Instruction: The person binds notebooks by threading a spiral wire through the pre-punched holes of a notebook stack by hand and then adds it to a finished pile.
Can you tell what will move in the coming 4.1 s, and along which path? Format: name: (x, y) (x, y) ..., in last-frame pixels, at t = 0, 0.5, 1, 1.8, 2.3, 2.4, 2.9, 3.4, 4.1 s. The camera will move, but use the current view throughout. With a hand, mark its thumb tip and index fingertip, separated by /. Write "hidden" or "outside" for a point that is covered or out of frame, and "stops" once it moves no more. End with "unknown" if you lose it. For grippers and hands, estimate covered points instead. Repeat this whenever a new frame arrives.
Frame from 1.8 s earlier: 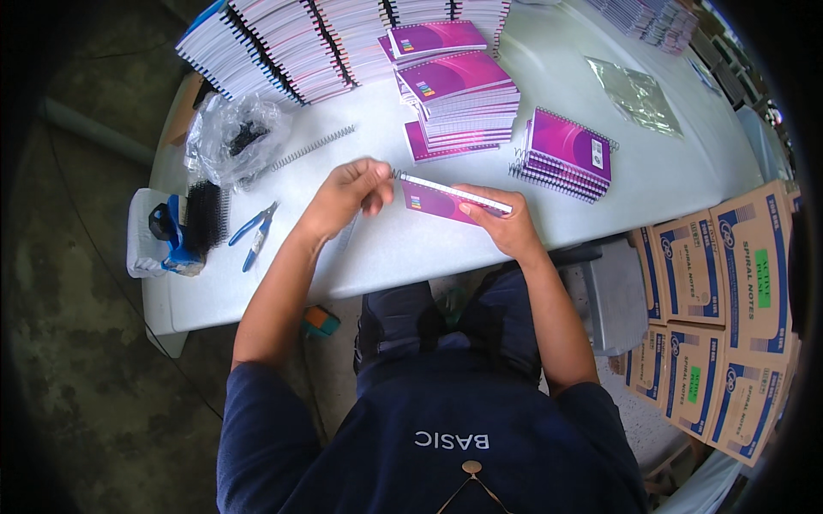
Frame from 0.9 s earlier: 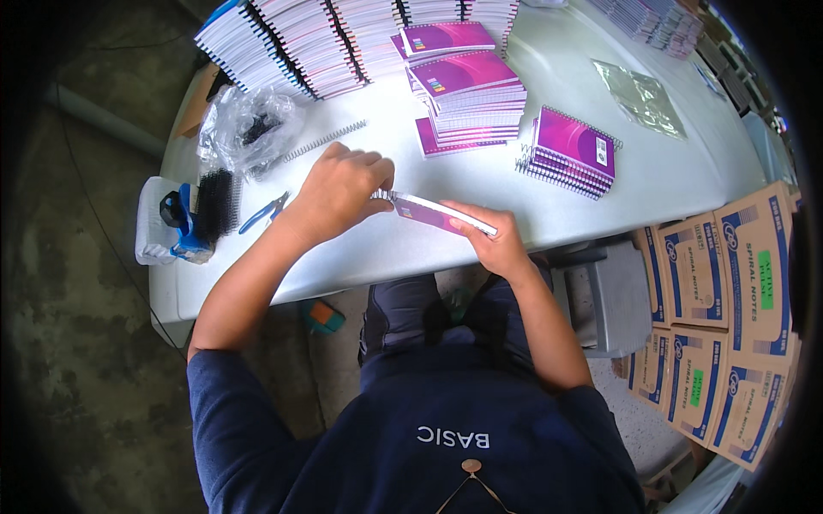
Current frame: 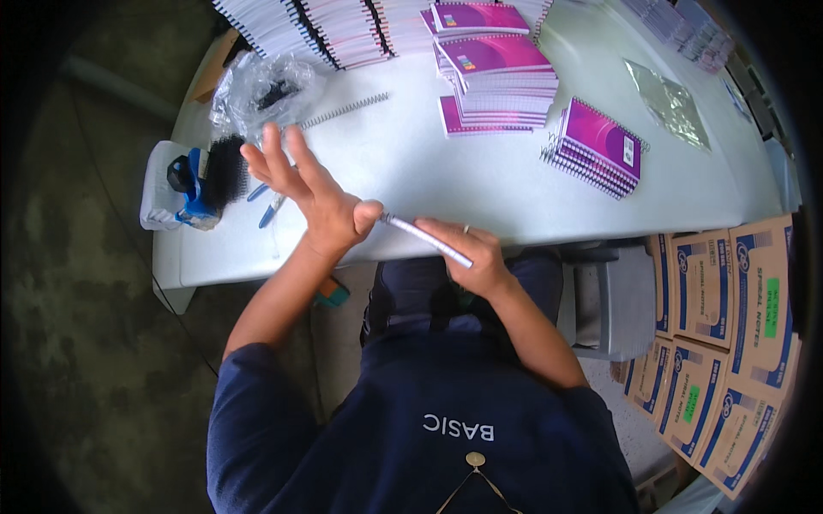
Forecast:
purple notebook: (428, 240) (441, 244) (442, 243) (424, 203) (442, 210) (463, 200) (612, 134) (602, 141) (598, 142)
black spiral coil: (375, 216) (375, 209) (386, 200) (405, 194) (421, 205) (446, 193) (609, 154) (597, 162) (589, 161)
left hand: (420, 258)/(370, 174) (433, 297)/(419, 217) (449, 295)/(434, 215) (457, 225)/(467, 208) (475, 224)/(481, 210) (508, 218)/(509, 200) (586, 152)/(583, 129) (570, 128)/(557, 134) (563, 116)/(552, 120)
right hand: (443, 240)/(423, 219) (445, 246)/(434, 221) (432, 244)/(421, 214) (432, 222)/(431, 212) (447, 219)/(446, 200) (477, 208)/(482, 180) (636, 182)/(638, 157) (638, 167)/(637, 163) (626, 172)/(632, 169)

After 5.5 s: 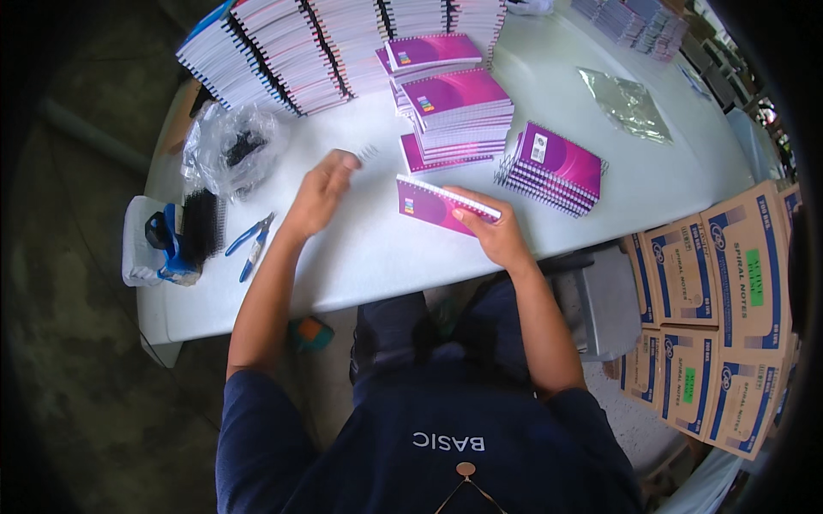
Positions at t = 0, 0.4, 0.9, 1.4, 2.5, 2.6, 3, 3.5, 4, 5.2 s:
purple notebook: (445, 207) (439, 208) (436, 211) (437, 217) (407, 288) (408, 286) (409, 281) (398, 265) (389, 249) (571, 100)
black spiral coil: (355, 159) (371, 179) (340, 203) (380, 200) (337, 278) (329, 256) (346, 252) (359, 239) (367, 240) (589, 97)
left hand: (350, 164)/(348, 173) (376, 180)/(370, 185) (386, 195)/(389, 192) (388, 211)/(388, 185) (400, 290)/(327, 207) (409, 291)/(338, 207) (420, 349)/(405, 282) (440, 336)/(424, 258) (427, 270)/(438, 245) (574, 139)/(576, 118)
right hand: (452, 212)/(443, 190) (450, 214)/(441, 192) (448, 222)/(437, 200) (446, 225)/(438, 206) (414, 283)/(393, 267) (410, 281)/(389, 267) (413, 274)/(397, 252) (405, 274)/(394, 247) (406, 264)/(401, 250) (625, 184)/(617, 162)

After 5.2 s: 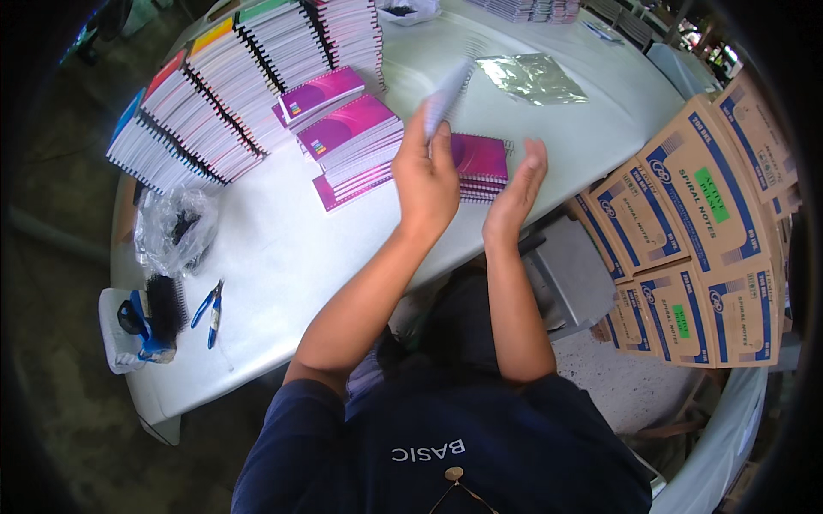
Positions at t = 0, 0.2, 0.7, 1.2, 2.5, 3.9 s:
purple notebook: (445, 100) (471, 153) (457, 148) stops
purple notebook: (345, 126) (345, 126) (361, 123) (384, 235) (375, 237) (369, 239)
black spiral coil: (462, 90) (474, 133) (462, 127) stops
bundle of black spiral coils: (166, 306) (166, 306) (166, 306) (166, 306) (212, 247) (252, 210)
left hand: (456, 136)/(455, 115) (471, 166)/(462, 143) (379, 127)/(363, 110) (329, 263)/(322, 238) (200, 246)/(219, 232) (300, 231)/(306, 241)
right hand: (526, 159)/(519, 141) (521, 164)/(510, 149) (504, 161)/(519, 155) (404, 217)/(389, 204) (388, 240)/(379, 226) (380, 243)/(368, 225)

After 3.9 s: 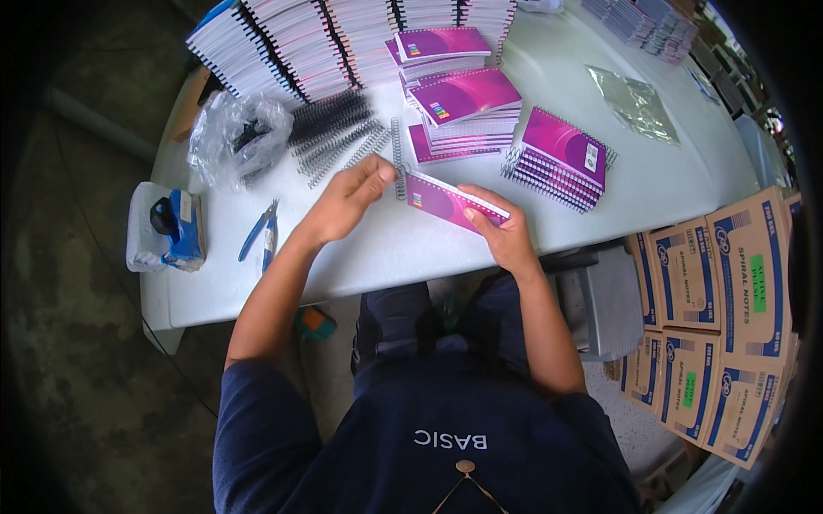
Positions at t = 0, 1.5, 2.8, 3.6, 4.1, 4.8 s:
purple notebook: (453, 203) (408, 260) (420, 261) (404, 232) (557, 160) (567, 144)
black spiral coil: (383, 173) (352, 242) (367, 223) (390, 223) (560, 155) (558, 163)
left hand: (390, 171)/(390, 184) (395, 262)/(338, 197) (441, 320)/(415, 234) (444, 252)/(453, 234) (521, 164)/(517, 135) (513, 114)/(509, 119)
right hand: (467, 210)/(459, 188) (422, 264)/(409, 244) (419, 266)/(409, 225) (424, 244)/(432, 190) (575, 181)/(584, 161) (600, 170)/(606, 163)

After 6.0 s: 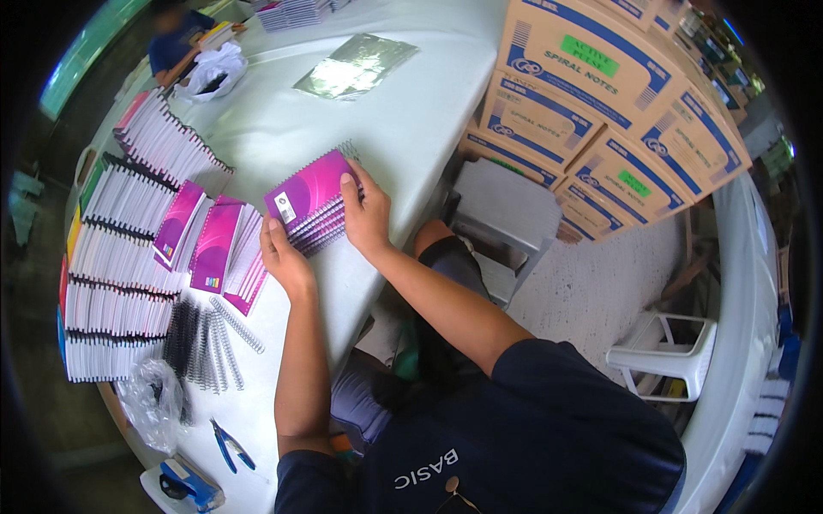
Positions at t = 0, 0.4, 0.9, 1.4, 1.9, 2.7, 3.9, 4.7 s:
purple notebook: (312, 188) (311, 190) (312, 186) (307, 186) (310, 183) (317, 187) (338, 156) (342, 149)
black spiral coil: (321, 211) (320, 214) (321, 209) (315, 208) (319, 206) (330, 211) (345, 180) (344, 171)
stack of purple spiral notebooks: (316, 202) (316, 204) (319, 200) (312, 200) (315, 199) (326, 201) (344, 171) (346, 168)
left hand: (271, 222)/(272, 211) (268, 224)/(264, 214) (274, 217)/(273, 206) (266, 215)/(275, 204) (270, 209)/(277, 200) (283, 225)/(298, 237) (281, 178)/(302, 205) (287, 176)/(272, 174)
right hand: (343, 175)/(349, 161) (344, 180)/(348, 163) (350, 177)/(353, 159) (346, 174)/(349, 158) (355, 171)/(355, 157) (359, 171)/(358, 159) (379, 149)/(382, 137) (377, 150)/(387, 135)

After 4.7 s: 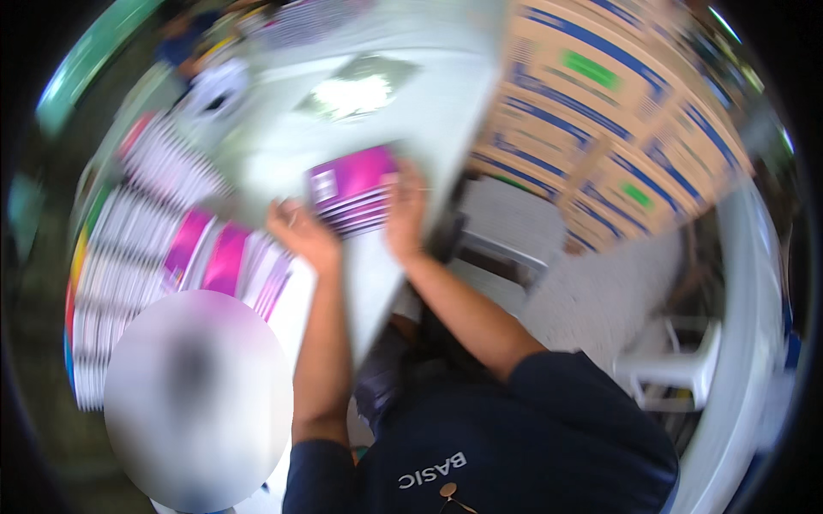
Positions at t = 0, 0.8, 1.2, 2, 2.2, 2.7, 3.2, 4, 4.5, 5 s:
purple notebook: (226, 260) (335, 311) (328, 322) (324, 324) (323, 314) (320, 320) (323, 327) (348, 387) (351, 382) (329, 367)
black spiral coil: (248, 353) (248, 353) (245, 344) (282, 359) (273, 346) (265, 342) (271, 350) (281, 423) (280, 404) (294, 375)
left hand: (295, 204)/(279, 201) (315, 339)/(286, 317) (252, 340)/(240, 340) (285, 351)/(282, 335) (276, 347)/(271, 340) (268, 340)/(274, 350) (286, 352)/(273, 340) (358, 400)/(272, 383) (386, 412)/(325, 396) (406, 392)/(336, 349)
right hand: (385, 178)/(394, 162) (342, 293)/(322, 288) (343, 323)/(325, 316) (333, 326)/(314, 320) (335, 318)/(317, 310) (334, 318)/(315, 311) (338, 327)/(318, 320) (348, 372)/(325, 377) (350, 378)/(323, 374) (338, 371)/(304, 338)

